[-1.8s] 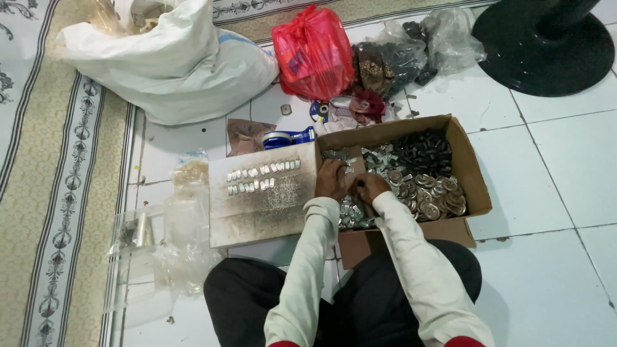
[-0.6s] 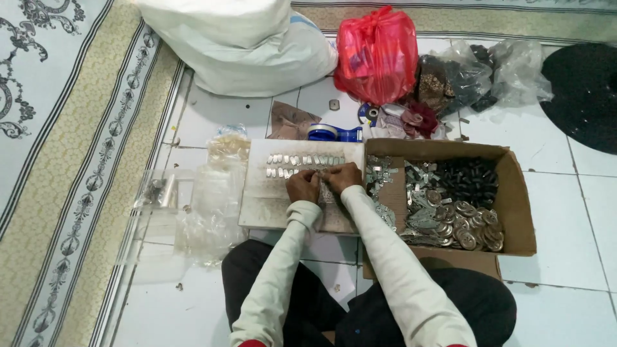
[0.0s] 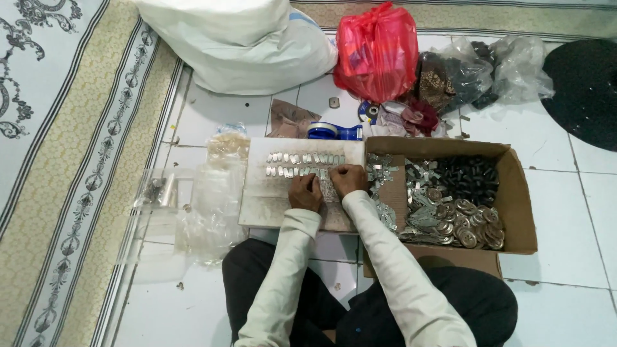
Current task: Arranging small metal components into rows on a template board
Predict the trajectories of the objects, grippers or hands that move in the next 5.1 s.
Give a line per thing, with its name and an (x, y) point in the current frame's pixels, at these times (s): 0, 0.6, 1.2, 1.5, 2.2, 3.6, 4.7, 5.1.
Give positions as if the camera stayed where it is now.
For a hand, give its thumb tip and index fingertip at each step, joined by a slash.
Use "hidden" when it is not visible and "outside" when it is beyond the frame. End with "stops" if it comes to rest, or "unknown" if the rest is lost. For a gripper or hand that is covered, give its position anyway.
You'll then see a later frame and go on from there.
small silver metal clip: hidden hidden hidden hidden (389, 181) (337, 170) stops
small silver metal clip: hidden hidden hidden hidden (394, 180) (343, 170) stops
left hand: (315, 177)/(313, 175) (353, 183)/(356, 179) (375, 190)/(381, 182) (385, 193)/(394, 180) (387, 181)/(393, 177) (336, 171)/(338, 166) (373, 198)/(373, 205) (376, 190)/(376, 197)
right hand: (335, 172)/(332, 172) (400, 181)/(398, 175) (387, 200)/(386, 198) (390, 188)/(390, 188) (394, 183)/(397, 178) (345, 172)/(345, 166) (390, 202)/(389, 196) (389, 201)/(389, 196)

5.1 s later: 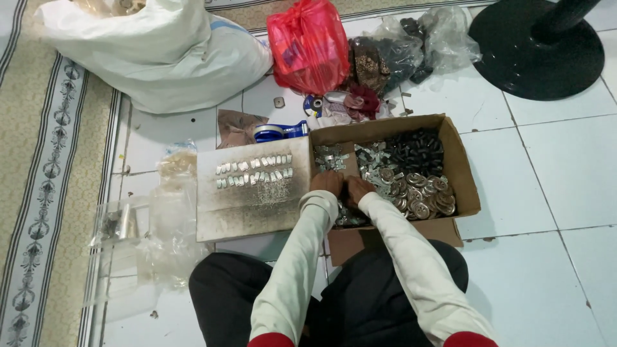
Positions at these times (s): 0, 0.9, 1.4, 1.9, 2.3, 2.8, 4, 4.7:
small silver metal clip: hidden hidden hidden hidden hidden hidden (314, 183) (230, 191)
left hand: (333, 182)/(335, 188) (337, 164)/(341, 159) (335, 162)/(338, 157) (338, 160)/(337, 155) (336, 158)/(339, 153) (336, 160)/(338, 157) (312, 176)/(312, 173) (233, 187)/(232, 187)
right hand: (347, 190)/(347, 185) (345, 176)/(342, 166) (345, 183)/(345, 181) (339, 163)/(342, 158) (342, 159)/(342, 160) (354, 156)/(356, 150) (317, 180)/(323, 174) (239, 192)/(244, 184)

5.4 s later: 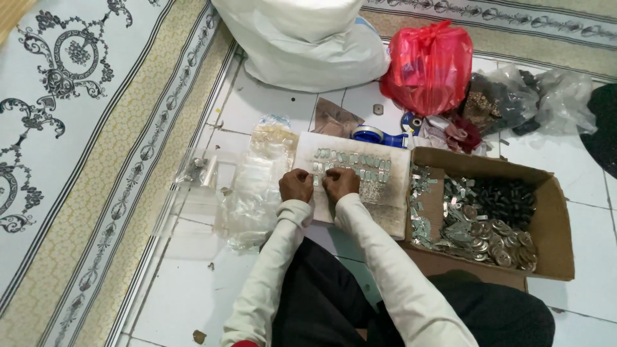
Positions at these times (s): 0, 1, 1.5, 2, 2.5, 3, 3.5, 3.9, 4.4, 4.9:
small silver metal clip: hidden hidden hidden hidden (429, 186) (433, 189) (439, 191) (438, 190) (354, 177) (330, 179)
small silver metal clip: hidden hidden hidden hidden hidden (443, 186) (435, 191) (439, 189) (373, 190) (334, 181)
left hand: (311, 175)/(308, 175) (379, 176)/(379, 174) (413, 197)/(415, 193) (409, 191)/(407, 196) (421, 185)/(425, 180) (429, 191)/(430, 184) (434, 188)/(434, 184) (436, 191)/(438, 184) (352, 178)/(353, 173) (326, 177)/(327, 175)
right hand: (325, 181)/(326, 173) (405, 175)/(408, 170) (438, 195)/(437, 188) (426, 196)/(423, 190) (430, 190)/(432, 187) (446, 190)/(445, 186) (430, 193)/(434, 190) (439, 188)/(439, 189) (373, 192)/(374, 190) (336, 184)/(335, 183)

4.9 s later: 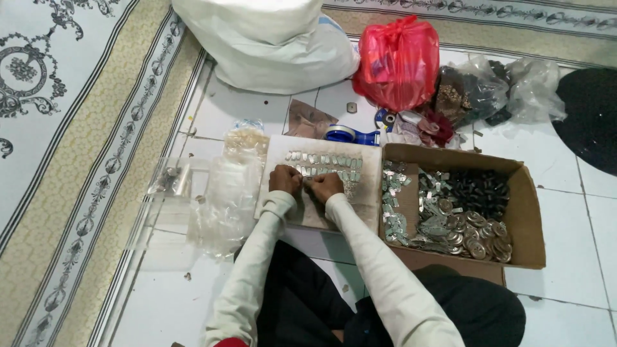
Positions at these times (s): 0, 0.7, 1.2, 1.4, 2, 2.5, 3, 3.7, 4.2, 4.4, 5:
small silver metal clip: hidden hidden hidden hidden hidden hidden (399, 177) (404, 175) (400, 172) (399, 171) (369, 175)
small silver metal clip: hidden hidden hidden hidden hidden hidden (404, 173) (406, 175) (406, 170) (408, 169) (373, 175)
left hand: (299, 177)/(300, 176) (298, 175)/(296, 173) (304, 175)/(304, 173) (334, 173)/(334, 169) (393, 192)/(389, 194) (392, 180)/(396, 169) (404, 182)/(403, 164) (409, 173)/(409, 168) (400, 169)/(399, 165) (399, 168)/(399, 165) (371, 177)/(370, 172)
right hand: (310, 184)/(309, 182) (315, 182)/(314, 179) (317, 182)/(319, 174) (351, 172)/(351, 168) (405, 185)/(404, 175) (402, 182)/(403, 179) (404, 176)/(408, 174) (412, 172)/(415, 168) (413, 171)/(417, 169) (411, 172)/(414, 166) (372, 175)/(372, 177)

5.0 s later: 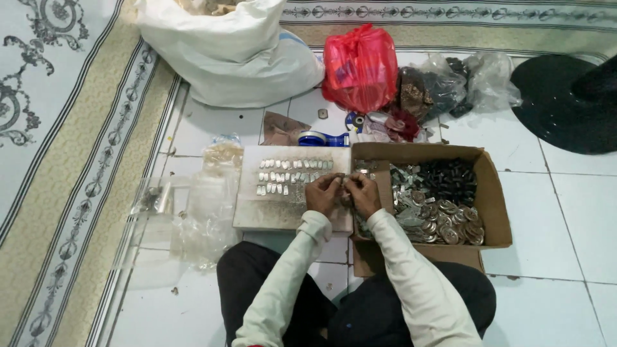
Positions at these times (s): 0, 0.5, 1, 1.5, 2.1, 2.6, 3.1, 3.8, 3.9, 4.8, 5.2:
small silver metal clip: (341, 179) (297, 187) (295, 187) (294, 188) (289, 186) stops
small silver metal clip: (346, 178) (300, 187) (300, 187) (301, 186) (294, 186) stops
small silver metal clip: hidden hidden hidden hidden hidden hidden (371, 175) (369, 175) (368, 175) (310, 185) (309, 184)
small silver metal clip: hidden hidden hidden hidden hidden hidden (373, 177) (374, 177) (373, 176) (315, 184) (317, 183)
left hand: (341, 180)/(341, 176) (294, 190)/(292, 186) (294, 188)/(291, 186) (291, 189)/(287, 187) (364, 187)/(370, 182) (363, 181)/(364, 181) (365, 170)/(369, 163) (365, 173)/(369, 169) (366, 173)/(369, 169) (309, 187)/(308, 183) (307, 186)/(305, 182)
right hand: (342, 179)/(344, 180) (303, 187)/(302, 195) (301, 195)/(303, 190) (299, 190)/(307, 187) (374, 186)/(370, 177) (374, 188)/(372, 185) (373, 181)/(375, 179) (373, 178)/(376, 176) (371, 177)/(374, 177) (314, 187)/(317, 183) (320, 182)/(323, 179)

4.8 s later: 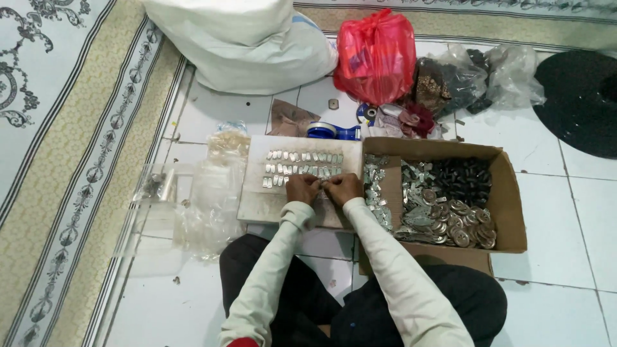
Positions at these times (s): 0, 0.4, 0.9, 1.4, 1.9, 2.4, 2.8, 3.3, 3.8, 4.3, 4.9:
small silver metal clip: hidden hidden hidden hidden hidden hidden (392, 177) (392, 173) (395, 173) (389, 170) (344, 178)
left hand: (318, 183)/(318, 179) (317, 182)/(314, 178) (316, 183)/(314, 181) (340, 179)/(339, 176) (376, 186)/(375, 192) (375, 182)/(376, 188) (388, 177)/(391, 172) (388, 175)/(392, 170) (391, 176)/(392, 165) (388, 170)/(388, 162) (341, 184)/(339, 177)
right hand: (323, 183)/(327, 180) (331, 180)/(334, 176) (331, 182)/(333, 177) (385, 166)/(387, 162) (392, 191)/(391, 189) (396, 185)/(392, 180) (392, 181)/(395, 174) (389, 179)/(395, 166) (396, 179)/(399, 168) (402, 173)/(405, 163) (353, 184)/(350, 176)

